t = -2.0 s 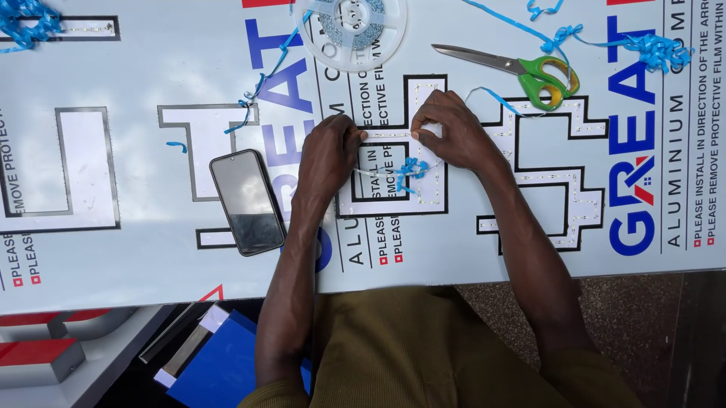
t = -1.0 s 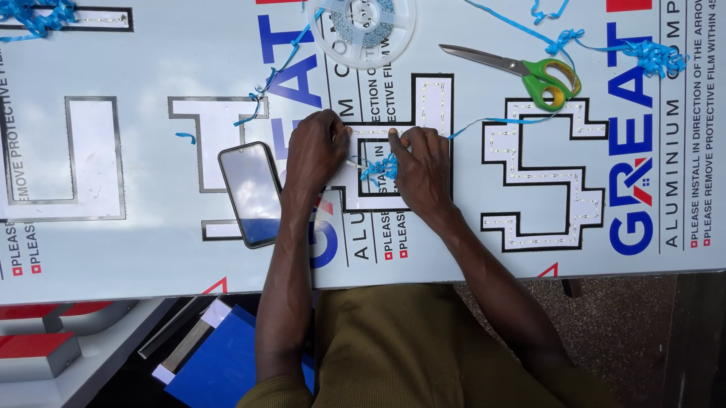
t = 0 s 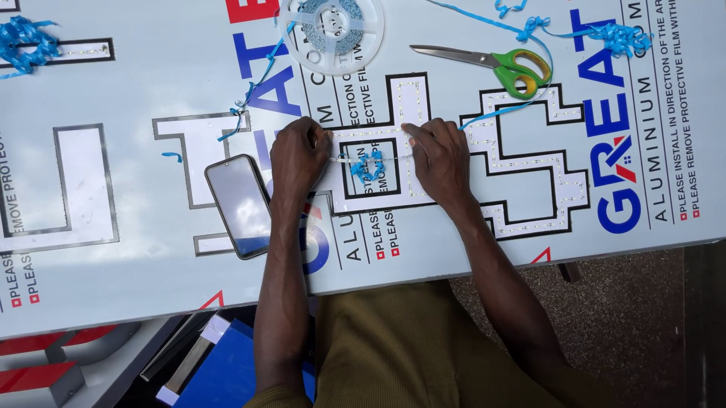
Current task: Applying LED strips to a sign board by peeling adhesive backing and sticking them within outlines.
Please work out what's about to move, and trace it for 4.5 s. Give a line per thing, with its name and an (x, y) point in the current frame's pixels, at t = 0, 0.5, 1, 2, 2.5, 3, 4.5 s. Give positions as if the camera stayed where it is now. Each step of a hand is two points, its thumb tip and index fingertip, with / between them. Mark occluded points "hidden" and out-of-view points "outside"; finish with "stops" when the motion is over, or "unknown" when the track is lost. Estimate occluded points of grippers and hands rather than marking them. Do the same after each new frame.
white LED strip: (346, 160) (367, 158) (328, 143) (322, 143) (329, 143) (338, 156) (335, 212)
tangled blue backing ribbon: (368, 169) (366, 168) (339, 169) (339, 162) (345, 163) (349, 165) (338, 251)
left hand: (327, 134)/(322, 142) (327, 135)/(323, 139) (315, 140)/(315, 127) (314, 132)/(311, 125) (317, 150)/(322, 145) (324, 151)/(332, 142) (342, 186)/(333, 172)
right hand: (419, 141)/(404, 130) (405, 128)/(408, 131) (333, 141)/(329, 139) (331, 138)/(331, 135) (331, 134)/(331, 136) (342, 136)/(333, 140) (332, 258)/(336, 257)

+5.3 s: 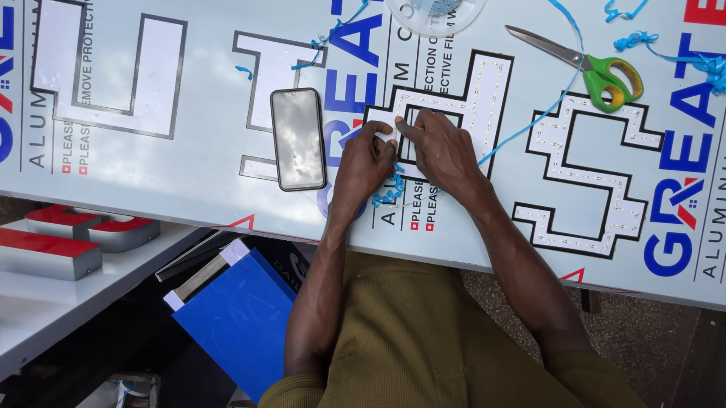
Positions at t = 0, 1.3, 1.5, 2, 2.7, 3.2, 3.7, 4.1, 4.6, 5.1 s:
white LED strip: (396, 153) (386, 126) (386, 117) (384, 115) (372, 115) (350, 112) (376, 120) (372, 119) (375, 123) (378, 124)
tangled blue backing ribbon: (389, 190) (389, 190) (389, 190) (389, 190) (368, 153) (352, 135) (315, 99) (324, 120) stops
left hand: (392, 144)/(392, 133) (379, 125)/(380, 128) (379, 115)/(379, 122) (376, 114)/(371, 117) (356, 109)/(355, 116) (326, 96)/(324, 109) (366, 124)/(376, 106) (363, 128)/(365, 129) (369, 130)/(373, 125) (379, 143)/(375, 128)
right hand: (419, 136)/(401, 129) (398, 123)/(398, 119) (399, 122)/(400, 117) (397, 122)/(399, 118) (408, 132)/(387, 125) (385, 125)/(377, 117) (377, 126)/(378, 117) (376, 117)/(376, 113) (378, 114)/(378, 114) (389, 124)/(378, 125)

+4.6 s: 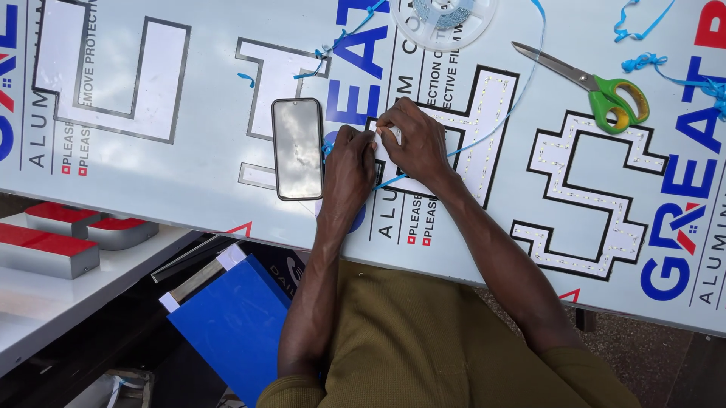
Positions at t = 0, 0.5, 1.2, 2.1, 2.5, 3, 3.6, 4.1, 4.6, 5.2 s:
white LED strip: (377, 136) (379, 137) (368, 162) (376, 161) (380, 161) (369, 154) (373, 154) (369, 177) (368, 168) (370, 164)
tangled blue backing ribbon: (327, 148) (327, 148) (367, 214) (378, 239) (369, 227) (435, 170) (441, 171) (363, 234) (347, 211) (346, 197)
left hand: (370, 143)/(375, 138) (379, 156)/(377, 141) (349, 176)/(355, 166) (376, 133)/(373, 133) (376, 134)/(374, 133) (371, 136)/(374, 134) (373, 141)/(380, 131) (363, 157)/(375, 164) (373, 152)/(370, 153) (368, 151)/(360, 153)
right hand: (380, 128)/(380, 128) (391, 139)/(379, 139) (379, 166)/(374, 152) (376, 182)/(378, 164) (377, 166)/(370, 151) (371, 182)/(364, 163) (367, 189)/(372, 163) (361, 195)/(369, 177) (371, 171)/(375, 153) (370, 169)/(370, 174)

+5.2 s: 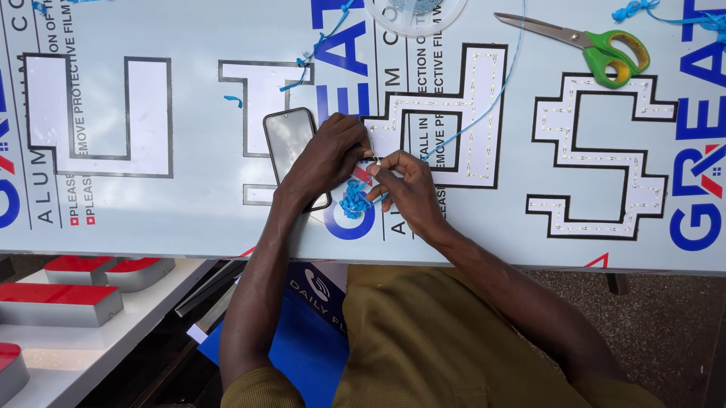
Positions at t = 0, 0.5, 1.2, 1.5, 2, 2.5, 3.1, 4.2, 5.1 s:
white LED strip: (373, 162) (374, 165) (386, 170) (377, 172) (380, 163) (396, 157) (390, 153) (410, 149) (391, 157)
tangled blue backing ribbon: (355, 199) (380, 228) (393, 219) stops
left hand: (368, 149)/(361, 152) (371, 142)/(376, 150) (374, 147)/(374, 154) (371, 149)/(374, 150) (370, 151)/(377, 141) (369, 151)/(380, 139) (371, 150)/(378, 135) (396, 148)/(395, 151) (382, 154)/(393, 154)
right hand: (374, 167)/(375, 172) (379, 183)/(375, 178) (405, 165)/(397, 156) (390, 158)/(389, 151) (378, 172)/(382, 153) (400, 152)/(394, 149) (403, 149)/(394, 155) (424, 153)/(422, 143) (397, 163)/(395, 156)

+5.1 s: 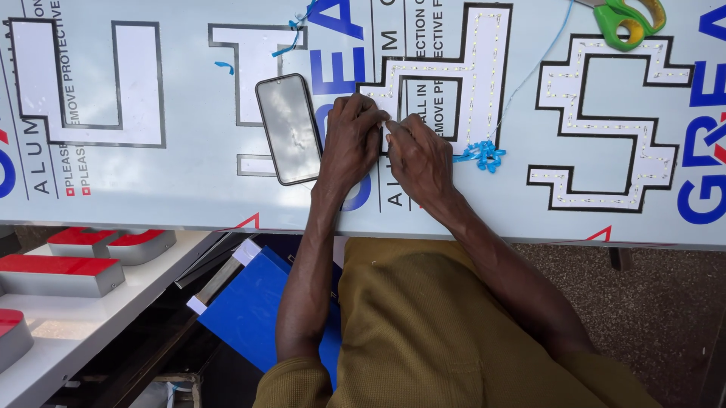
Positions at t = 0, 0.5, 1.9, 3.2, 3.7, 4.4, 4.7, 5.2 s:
white LED strip: (386, 127) (386, 137) (419, 143) (390, 157) (398, 153) (401, 144) (402, 146) (408, 144)
tangled blue backing ribbon: (484, 155) (484, 155) (546, 135) (531, 137) stops
left hand: (376, 124)/(387, 124) (386, 117)/(387, 117) (395, 144)/(398, 143) (381, 146)/(390, 155) (385, 146)/(392, 147) (388, 146)/(387, 145) (389, 142)/(385, 147) (389, 142)/(387, 140)
right hand: (391, 133)/(389, 126) (398, 147)/(391, 133) (565, 148)/(553, 125) (388, 181)/(385, 184) (412, 165)/(406, 157) (409, 139)/(412, 146) (409, 142)/(415, 148) (431, 147)/(425, 137)

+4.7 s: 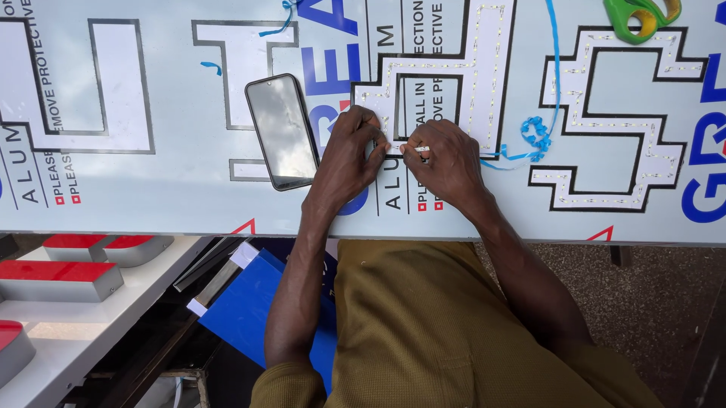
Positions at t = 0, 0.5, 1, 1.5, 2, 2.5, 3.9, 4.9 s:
green-handled scissors: (636, 16) (636, 16) (636, 16) (636, 16) (636, 16) outside (536, 152) (517, 204)
white LED strip: (399, 148) (407, 146) (415, 146) (462, 145) (497, 150) (550, 166) (479, 155) (482, 139)
tangled blue backing ribbon: (535, 136) (535, 136) (535, 136) (532, 137) (579, 133) (553, 130) stops
left hand: (387, 144)/(382, 149) (386, 144)/(384, 142) (382, 158)/(398, 142) (436, 171)/(426, 148) (453, 145)/(456, 143) (545, 157)/(542, 140) (451, 154)/(454, 150) (445, 143)/(441, 137)
right hand: (407, 144)/(414, 150) (430, 149)/(424, 139) (436, 146)/(435, 149) (501, 144)/(498, 143) (667, 119)/(667, 108) (649, 31)/outside (540, 192)/(500, 183) (539, 232)/(526, 245)

